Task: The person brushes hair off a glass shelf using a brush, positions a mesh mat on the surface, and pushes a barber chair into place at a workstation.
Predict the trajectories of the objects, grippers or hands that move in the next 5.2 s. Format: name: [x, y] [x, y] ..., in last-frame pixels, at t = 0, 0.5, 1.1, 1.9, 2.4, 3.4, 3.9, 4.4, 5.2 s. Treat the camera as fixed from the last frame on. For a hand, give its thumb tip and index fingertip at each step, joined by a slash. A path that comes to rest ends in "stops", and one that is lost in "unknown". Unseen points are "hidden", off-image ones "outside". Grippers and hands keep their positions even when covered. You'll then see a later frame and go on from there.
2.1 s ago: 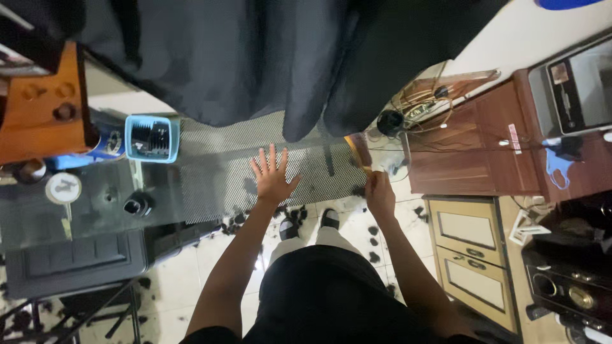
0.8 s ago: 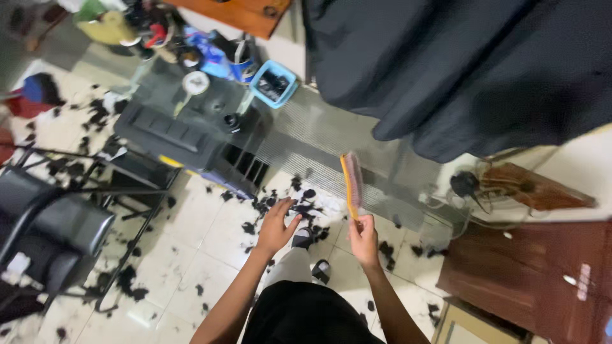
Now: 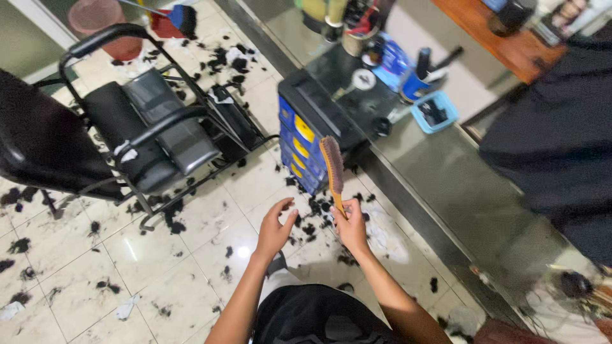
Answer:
wooden hand brush with orange handle: [334, 174] [266, 134] [246, 75] [244, 18] outside outside stops
left hand: [296, 212]/[292, 198] [240, 164]/[241, 155] [244, 98]/[243, 90] [226, 31]/[228, 23] outside outside [266, 17]/[273, 13] [280, 78]/[287, 74] [326, 157]/[334, 153]
right hand: [332, 209]/[340, 208] [270, 165]/[272, 167] [252, 107]/[253, 105] [234, 23]/[235, 17] [250, 4]/[254, 0] outside [286, 36]/[291, 34] [301, 102]/[307, 99] [347, 195]/[354, 192]

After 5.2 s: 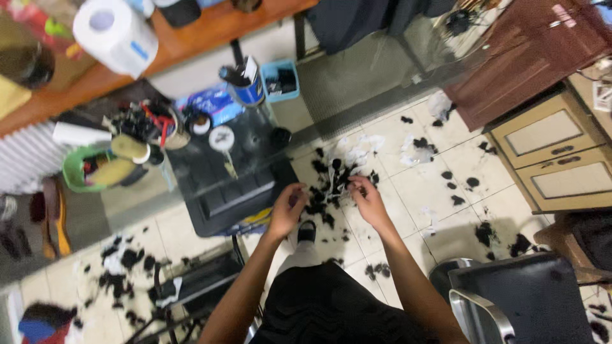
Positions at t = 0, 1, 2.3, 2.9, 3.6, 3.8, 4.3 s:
round black clipper stand: [279, 138] [263, 118] [343, 155] [413, 154] [494, 97] [498, 75] [465, 40]
left hand: [306, 197]/[305, 188] [246, 116]/[241, 108] [354, 154]/[350, 138] [435, 157]/[432, 140] [519, 93]/[518, 71] [530, 66]/[525, 46] [496, 26]/[483, 6]
right hand: [352, 189]/[350, 180] [266, 113]/[269, 102] [353, 150]/[354, 143] [432, 150]/[433, 142] [521, 88]/[522, 81] [526, 64]/[527, 57] [489, 24]/[487, 15]

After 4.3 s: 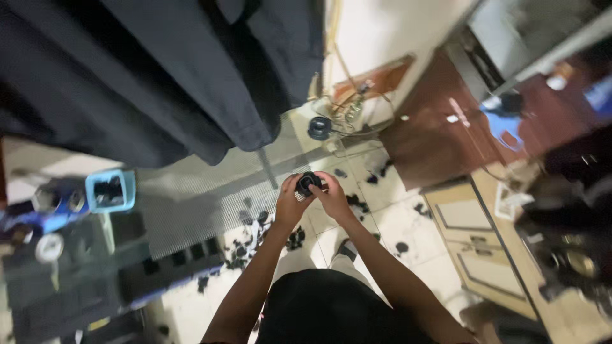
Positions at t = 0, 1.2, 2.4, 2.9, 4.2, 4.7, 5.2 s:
round black clipper stand: [308, 184] hidden hidden hidden hidden [277, 97] [277, 97]
round black charging dock with cord: [319, 128] [319, 128] [324, 137] hidden [304, 86] stops
left hand: [315, 193]/[301, 172] [288, 158]/[277, 139] [298, 169]/[283, 150] [306, 166]/[289, 148] [312, 184]/[288, 165] [317, 202]/[295, 183] [315, 229]/[296, 217]
right hand: [311, 187]/[314, 174] [310, 159]/[314, 141] [324, 145]/[328, 129] [320, 139]/[318, 124] [323, 163]/[325, 147] [323, 176]/[322, 162] [322, 200]/[320, 187]

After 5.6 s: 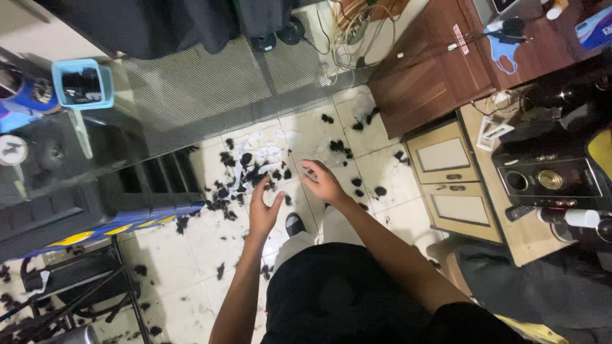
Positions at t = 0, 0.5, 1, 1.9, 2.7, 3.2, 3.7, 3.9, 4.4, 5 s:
left hand: [282, 194]/[267, 180] [242, 209]/[229, 195] [171, 269]/[148, 262] outside outside outside outside outside outside outside
right hand: [302, 177]/[301, 164] [262, 184]/[259, 172] [193, 229]/[187, 222] outside outside outside outside outside outside outside

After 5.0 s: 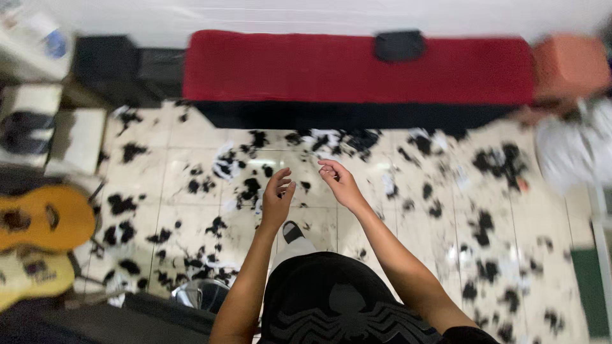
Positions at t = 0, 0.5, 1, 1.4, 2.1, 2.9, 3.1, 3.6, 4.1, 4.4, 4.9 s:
black barber chair with chrome armrests: [163, 323] [163, 323] [163, 323] [163, 323] outside outside outside outside outside outside outside
left hand: [293, 184]/[288, 169] [133, 324]/[111, 324] outside outside outside outside outside outside outside outside outside
right hand: [323, 173]/[319, 164] [148, 277]/[139, 273] outside outside outside outside outside outside outside outside outside

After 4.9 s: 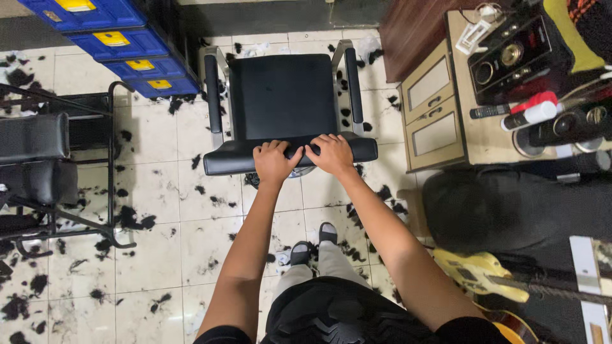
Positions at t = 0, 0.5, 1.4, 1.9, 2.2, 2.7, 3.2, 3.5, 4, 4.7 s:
black barber chair with chrome armrests: [285, 113] [290, 119] [248, 284] [248, 284] hidden hidden hidden hidden hidden hidden
left hand: [300, 147]/[286, 148] [295, 156]/[285, 151] outside outside outside outside outside outside outside outside
right hand: [307, 147]/[314, 145] [308, 148]/[312, 147] outside outside outside outside outside outside outside outside

